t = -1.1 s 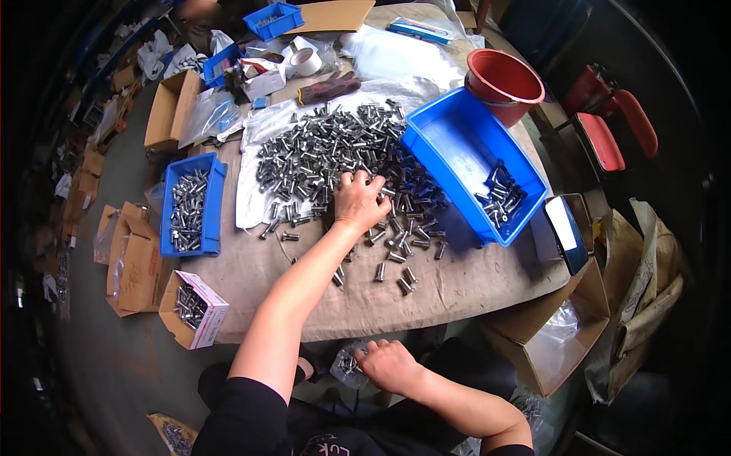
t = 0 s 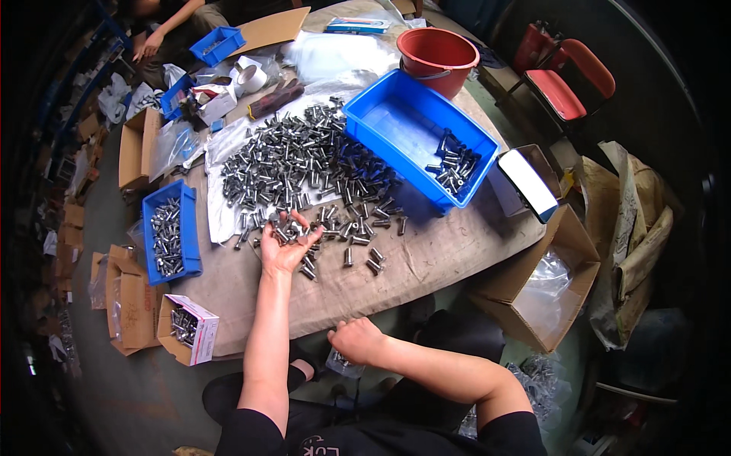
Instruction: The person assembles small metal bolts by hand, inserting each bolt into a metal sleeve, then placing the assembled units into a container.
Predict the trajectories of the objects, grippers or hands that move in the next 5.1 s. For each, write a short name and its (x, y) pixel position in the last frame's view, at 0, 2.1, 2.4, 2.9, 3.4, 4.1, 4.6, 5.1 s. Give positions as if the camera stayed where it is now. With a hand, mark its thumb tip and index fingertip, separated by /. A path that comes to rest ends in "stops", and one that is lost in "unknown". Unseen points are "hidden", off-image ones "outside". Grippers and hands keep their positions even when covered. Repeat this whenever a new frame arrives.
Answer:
handful of metal bolts: (288, 231) (300, 383) (300, 390) (317, 389) (301, 389) (293, 404) (277, 423) (288, 420)
left hand: (274, 218)/(280, 214) (277, 362)/(305, 352) (277, 367)/(306, 357) (296, 368)/(317, 358) (281, 371)/(297, 362) (282, 387)/(291, 381) (260, 408)/(275, 402) (272, 401)/(288, 398)
right hand: (343, 343)/(342, 339) (320, 369)/(313, 363) (319, 371)/(315, 365) (329, 379)/(321, 372) (318, 381)/(316, 376) (314, 395)/(312, 389) (290, 414)/(286, 406) (291, 409)/(293, 401)

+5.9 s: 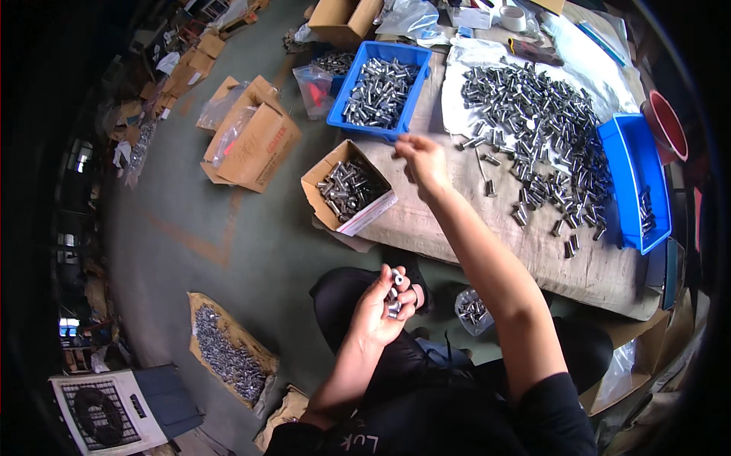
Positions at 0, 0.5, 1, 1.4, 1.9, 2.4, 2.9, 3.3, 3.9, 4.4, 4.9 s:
handful of metal bolts: (394, 296) (442, 314) (444, 337) (446, 344) (450, 348) (441, 353) (445, 360) (445, 355) (450, 358) (455, 356) (462, 340)
left hand: (382, 267)/(403, 272) (430, 279)/(445, 290) (437, 303)/(458, 307) (437, 311)/(458, 311) (450, 325)/(456, 296) (439, 325)/(443, 316) (445, 331)/(450, 317) (443, 324)/(450, 318) (446, 329)/(451, 312) (432, 325)/(461, 308) (449, 321)/(460, 313)
right hand: (399, 147)/(400, 141) (445, 306)/(452, 282) (461, 331)/(467, 316) (453, 337)/(458, 319) (455, 343)/(452, 333) (450, 354)/(458, 335) (452, 363)/(457, 353) (448, 365)/(458, 359) (441, 369)/(455, 350) (444, 362)/(451, 343) (452, 345)/(450, 333)

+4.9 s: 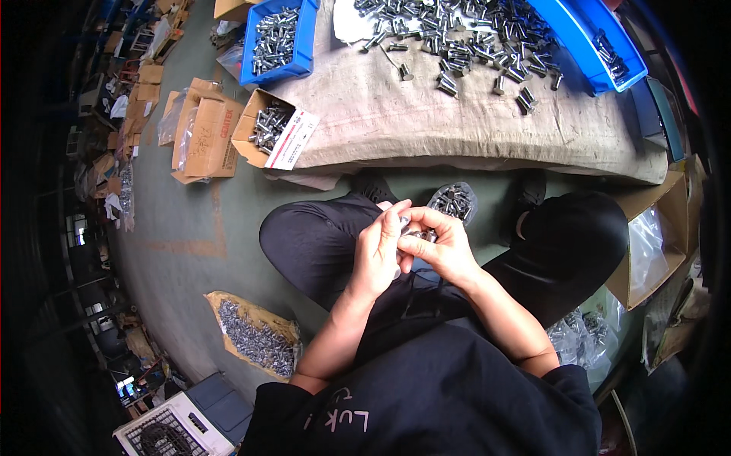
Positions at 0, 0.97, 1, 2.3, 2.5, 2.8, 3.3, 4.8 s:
handful of metal bolts: (413, 231) (440, 204) (439, 204) (445, 205) (439, 203) (436, 213) (431, 231) (420, 219)
left hand: (382, 210)/(407, 204) (363, 216)/(374, 201) (364, 215)/(376, 199) (322, 168)/(327, 165) (254, 135)/(263, 134) (335, 181)/(345, 166) (365, 199)/(367, 171) (387, 207)/(383, 179)
right hand: (400, 239)/(397, 227) (440, 195)/(437, 204) (440, 195)/(439, 205) (458, 188)/(448, 189) (453, 187)/(443, 189) (448, 195)/(434, 198) (426, 217)/(415, 213) (422, 200)/(416, 203)

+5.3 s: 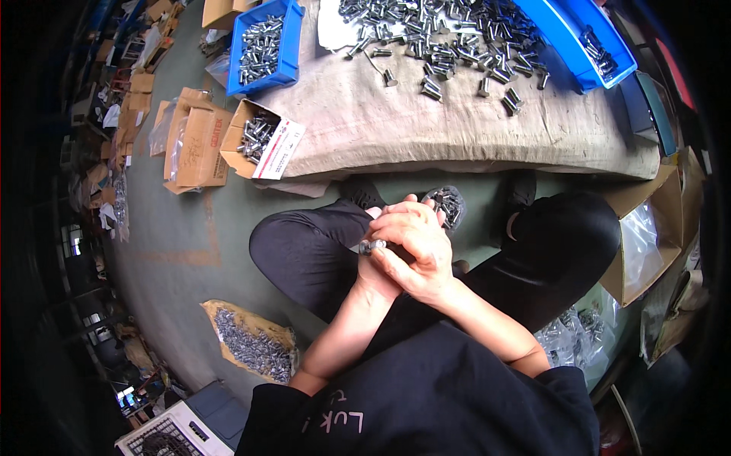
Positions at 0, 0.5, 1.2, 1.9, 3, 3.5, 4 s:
handful of metal bolts: (372, 246) (391, 240) (388, 234) (384, 251) (387, 239) (396, 237) (395, 266)
left hand: (384, 200)/(409, 208) (383, 231)/(397, 220) (396, 237)/(393, 214) (374, 220)/(403, 214) (387, 235)/(388, 215) (392, 239)/(392, 216) (390, 240)/(409, 213)
right hand: (382, 244)/(380, 231) (420, 229)/(412, 210) (414, 238)/(408, 218) (403, 247)/(407, 233) (407, 240)/(405, 222) (419, 228)/(413, 217) (402, 234)/(395, 241)

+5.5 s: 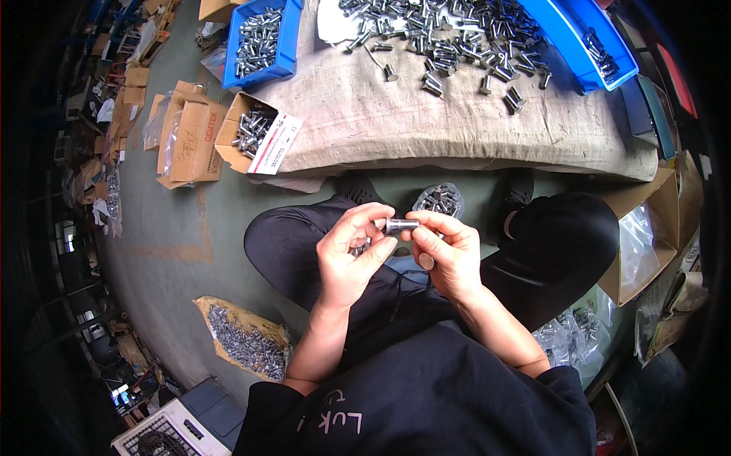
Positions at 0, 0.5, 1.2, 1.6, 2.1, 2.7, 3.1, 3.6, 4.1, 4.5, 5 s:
left hand: (389, 236)/(386, 215) (389, 229)/(392, 212) (367, 211)/(384, 207) (388, 230)/(391, 216) (388, 235)/(386, 212) (386, 234)/(386, 216) (383, 236)/(388, 217) (362, 210)/(376, 194) (373, 224)/(385, 220) (388, 239)/(389, 222) (388, 239)/(388, 225)
right hand: (417, 232)/(411, 213) (428, 222)/(414, 218) (416, 234)/(406, 222) (416, 234)/(408, 214) (414, 236)/(405, 215) (413, 242)/(404, 218) (416, 237)/(407, 215) (392, 255)/(395, 240) (408, 239)/(409, 224) stops

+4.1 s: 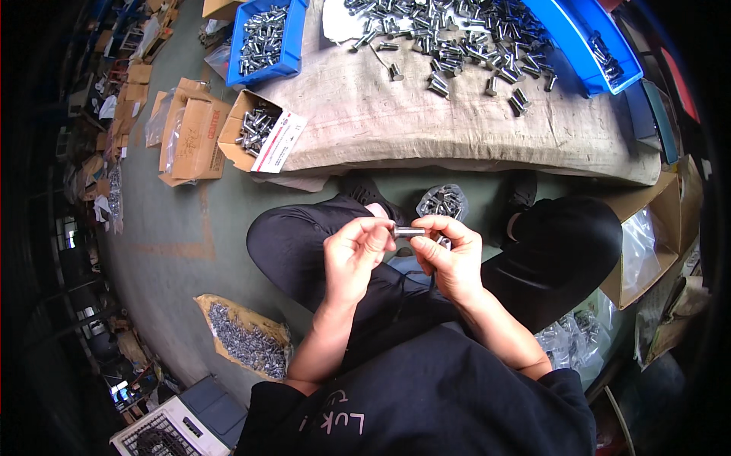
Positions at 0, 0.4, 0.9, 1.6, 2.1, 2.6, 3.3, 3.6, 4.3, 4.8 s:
handful of metal bolts: (409, 234) (407, 235) (407, 235) (408, 253) (412, 235) (424, 241) (446, 215) hidden hidden hidden
clear plastic bag of bolts: (442, 203) (442, 203) (442, 203) (442, 203) (442, 203) (442, 203) (442, 207) (443, 207) (442, 205) (607, 284)
left hand: (378, 225)/(390, 221) (393, 240)/(394, 222) (393, 240)/(394, 225) (374, 228)/(376, 195) (387, 230)/(391, 217) (405, 243)/(402, 228) (428, 209)/(422, 194) (427, 208)/(424, 197) (419, 208)/(428, 205) (489, 204)/(504, 216)
right hand: (413, 240)/(414, 225) (415, 240)/(413, 223) (413, 242)/(412, 225) (395, 249)/(390, 240) (410, 239)/(409, 224) (420, 231)/(414, 221) (443, 201)/(445, 196) (473, 200)/(484, 192) (468, 212)/(465, 209) (583, 327)/(583, 336)

